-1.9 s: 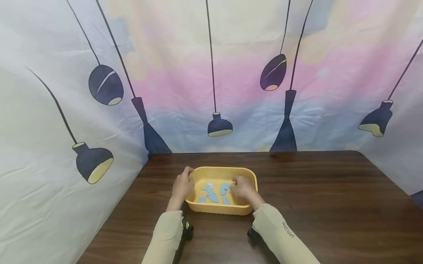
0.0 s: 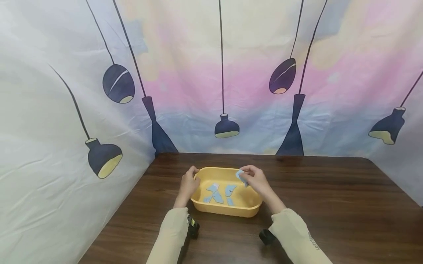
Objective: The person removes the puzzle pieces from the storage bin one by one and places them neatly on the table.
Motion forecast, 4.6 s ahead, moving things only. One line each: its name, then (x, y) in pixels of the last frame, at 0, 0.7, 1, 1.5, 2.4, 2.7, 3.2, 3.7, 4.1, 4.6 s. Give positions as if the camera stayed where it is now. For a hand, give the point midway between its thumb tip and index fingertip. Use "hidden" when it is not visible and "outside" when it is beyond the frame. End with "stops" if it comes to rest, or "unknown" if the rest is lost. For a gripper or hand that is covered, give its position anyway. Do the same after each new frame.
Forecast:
light blue puzzle piece with red-marked tip: (241, 177) (271, 193) (267, 199) stops
right hand: (235, 173) (267, 187) (266, 194) (266, 187) (224, 199) (225, 202) (226, 190) (227, 189) (228, 189) (226, 181)

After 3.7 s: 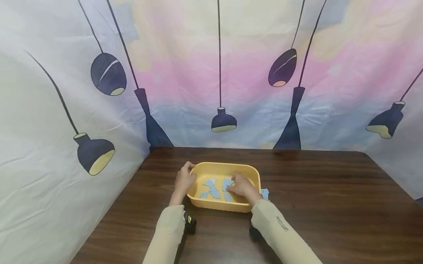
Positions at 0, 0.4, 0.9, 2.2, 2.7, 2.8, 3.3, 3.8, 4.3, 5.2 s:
light blue puzzle piece with dark dot: (227, 184) (227, 184) (225, 180) (277, 195) stops
right hand: (224, 185) (225, 185) (224, 177) (276, 191) (277, 190) (276, 188) (249, 172) (212, 178) (205, 182) (211, 178)

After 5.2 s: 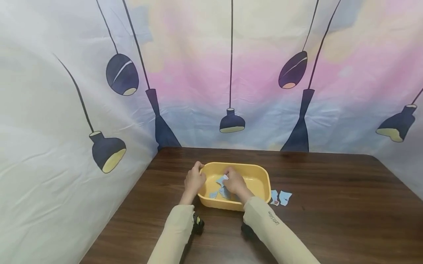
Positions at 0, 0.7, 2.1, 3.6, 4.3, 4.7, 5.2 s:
light blue puzzle piece with pink-white end: (222, 180) (228, 178) (299, 195) (305, 201) stops
right hand: (219, 178) (225, 176) (296, 191) (243, 184) (233, 198) (234, 199) (233, 194)

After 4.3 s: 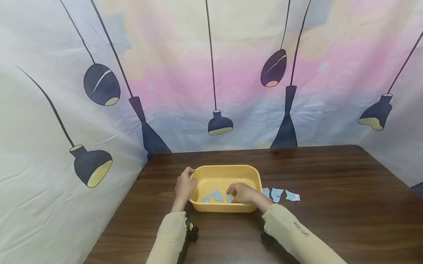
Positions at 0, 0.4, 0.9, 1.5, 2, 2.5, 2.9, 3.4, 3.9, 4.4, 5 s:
narrow light blue puzzle piece: (229, 199) (230, 198) (230, 195) (232, 186) (262, 177) (295, 180) (306, 191) (306, 196) stops
right hand: (225, 200) (226, 201) (224, 196) (227, 182) (256, 174) (290, 177) (302, 186) (302, 193) (290, 183) (243, 176) (214, 196)

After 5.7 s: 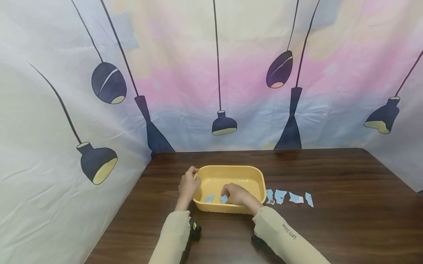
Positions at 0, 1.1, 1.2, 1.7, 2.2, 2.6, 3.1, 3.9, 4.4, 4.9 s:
broad tapered light blue puzzle piece: (224, 199) (246, 185) (251, 184) (293, 187) (318, 196) (319, 199) stops
right hand: (219, 202) (240, 181) (246, 181) (289, 184) (314, 194) (316, 196) (292, 180) (216, 193) (203, 200) (207, 203)

